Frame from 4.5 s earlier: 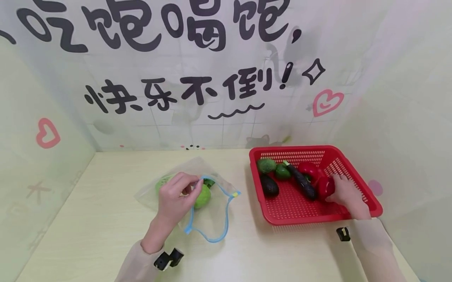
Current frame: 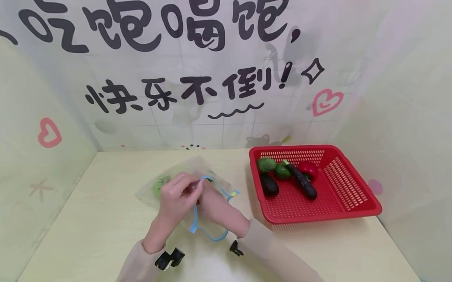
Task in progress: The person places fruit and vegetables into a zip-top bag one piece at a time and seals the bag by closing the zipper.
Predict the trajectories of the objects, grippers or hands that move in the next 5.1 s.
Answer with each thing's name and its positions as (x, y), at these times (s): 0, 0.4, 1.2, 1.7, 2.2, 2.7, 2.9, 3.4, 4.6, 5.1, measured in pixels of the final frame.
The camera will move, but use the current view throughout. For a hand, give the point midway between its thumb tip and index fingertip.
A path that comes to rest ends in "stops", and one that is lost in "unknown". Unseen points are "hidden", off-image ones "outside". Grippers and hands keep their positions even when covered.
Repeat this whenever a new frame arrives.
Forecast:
long dark eggplant: (302, 181) (302, 181) (302, 181) (302, 180) (301, 182) (302, 168) (286, 174) (222, 206) (169, 180) (167, 180)
right hand: (187, 195) (225, 211) (283, 158) (278, 163) (280, 166) (296, 149) (300, 155) (236, 208) (181, 204) (184, 208)

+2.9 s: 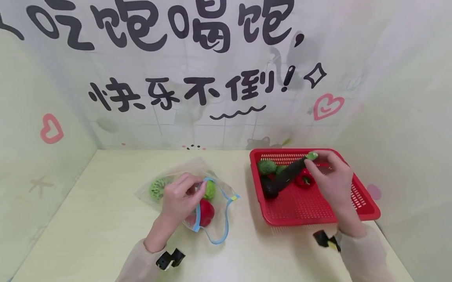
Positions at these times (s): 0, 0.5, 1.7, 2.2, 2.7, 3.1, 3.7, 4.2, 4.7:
long dark eggplant: (288, 175) (227, 206) (172, 179) stops
right hand: (302, 157) (239, 208) (182, 203) (186, 207) (245, 195) (294, 162) (300, 168) (299, 171) (299, 173)

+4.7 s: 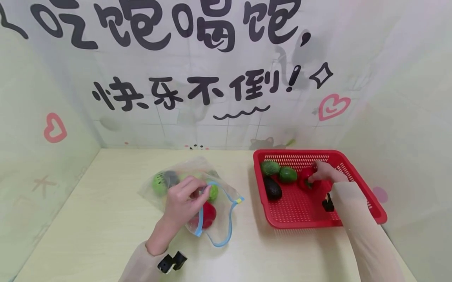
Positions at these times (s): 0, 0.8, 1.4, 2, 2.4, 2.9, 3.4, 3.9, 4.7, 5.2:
red bell pepper: (307, 178) (299, 170) (269, 188) (221, 219) (213, 212) (199, 176) (198, 182) stops
left hand: (202, 188) (204, 188) (204, 188) (206, 189) (209, 196) (201, 183) (183, 156) (187, 157) (189, 161) (189, 161)
right hand: (303, 174) (294, 168) (262, 188) (215, 217) (201, 210) (195, 194) (200, 196) (269, 152) (265, 167) (270, 167)

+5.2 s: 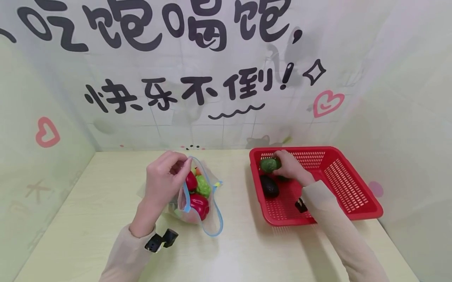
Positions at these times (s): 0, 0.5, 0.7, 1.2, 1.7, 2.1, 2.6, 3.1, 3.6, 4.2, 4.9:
green avocado: (269, 164) (267, 161) (256, 164) (211, 201) (191, 197) (187, 202) (196, 208) stops
right hand: (266, 165) (263, 162) (252, 168) (209, 201) (186, 196) (182, 199) (199, 193) (253, 170) (278, 169) (279, 174) (282, 166)

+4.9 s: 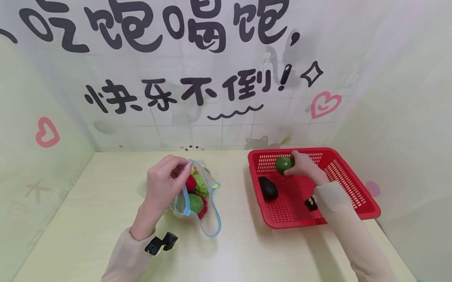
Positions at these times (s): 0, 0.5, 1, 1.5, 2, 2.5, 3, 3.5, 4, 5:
green avocado: (285, 165) (255, 175) (204, 199) (200, 190) (201, 180) (208, 185) (202, 184) stops
black avocado: (268, 188) (268, 188) (268, 188) (268, 188) (268, 188) (268, 188) (268, 188) (268, 188) (268, 186) (261, 165)
right hand: (280, 167) (249, 177) (199, 200) (194, 190) (193, 180) (199, 186) (259, 164) (259, 177) (258, 185) (254, 168)

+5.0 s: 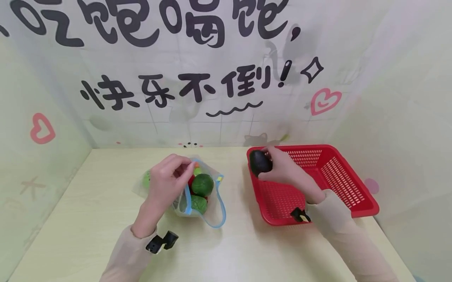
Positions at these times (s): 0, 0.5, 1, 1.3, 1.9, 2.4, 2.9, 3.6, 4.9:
clear zip-top bag with blue zipper: (191, 192) (190, 192) (187, 192) (186, 191) (188, 191) (186, 192) (185, 192) (183, 179) (201, 194)
red bell pepper: hidden hidden hidden hidden hidden hidden (190, 198) (193, 194) (203, 207)
red bell pepper: (191, 181) (191, 181) (191, 181) (191, 181) (191, 181) (191, 181) (191, 181) (183, 169) hidden
green avocado: (197, 205) (197, 205) (197, 205) (197, 205) (197, 205) (197, 205) (197, 205) (166, 208) (175, 200)
green avocado: (203, 185) (203, 185) (203, 185) (203, 185) (203, 185) (203, 185) (203, 185) (197, 169) (222, 193)
black avocado: (261, 163) (211, 190) (193, 188) (188, 187) (175, 184) (175, 184) (175, 184) (168, 178) (184, 179)
left hand: (187, 166) (188, 166) (187, 167) (183, 166) (169, 161) (166, 161) (163, 161) (134, 197) (125, 166)
right hand: (253, 165) (205, 190) (178, 183) (174, 181) (203, 180) (200, 181) (203, 180) (215, 158) (264, 152)

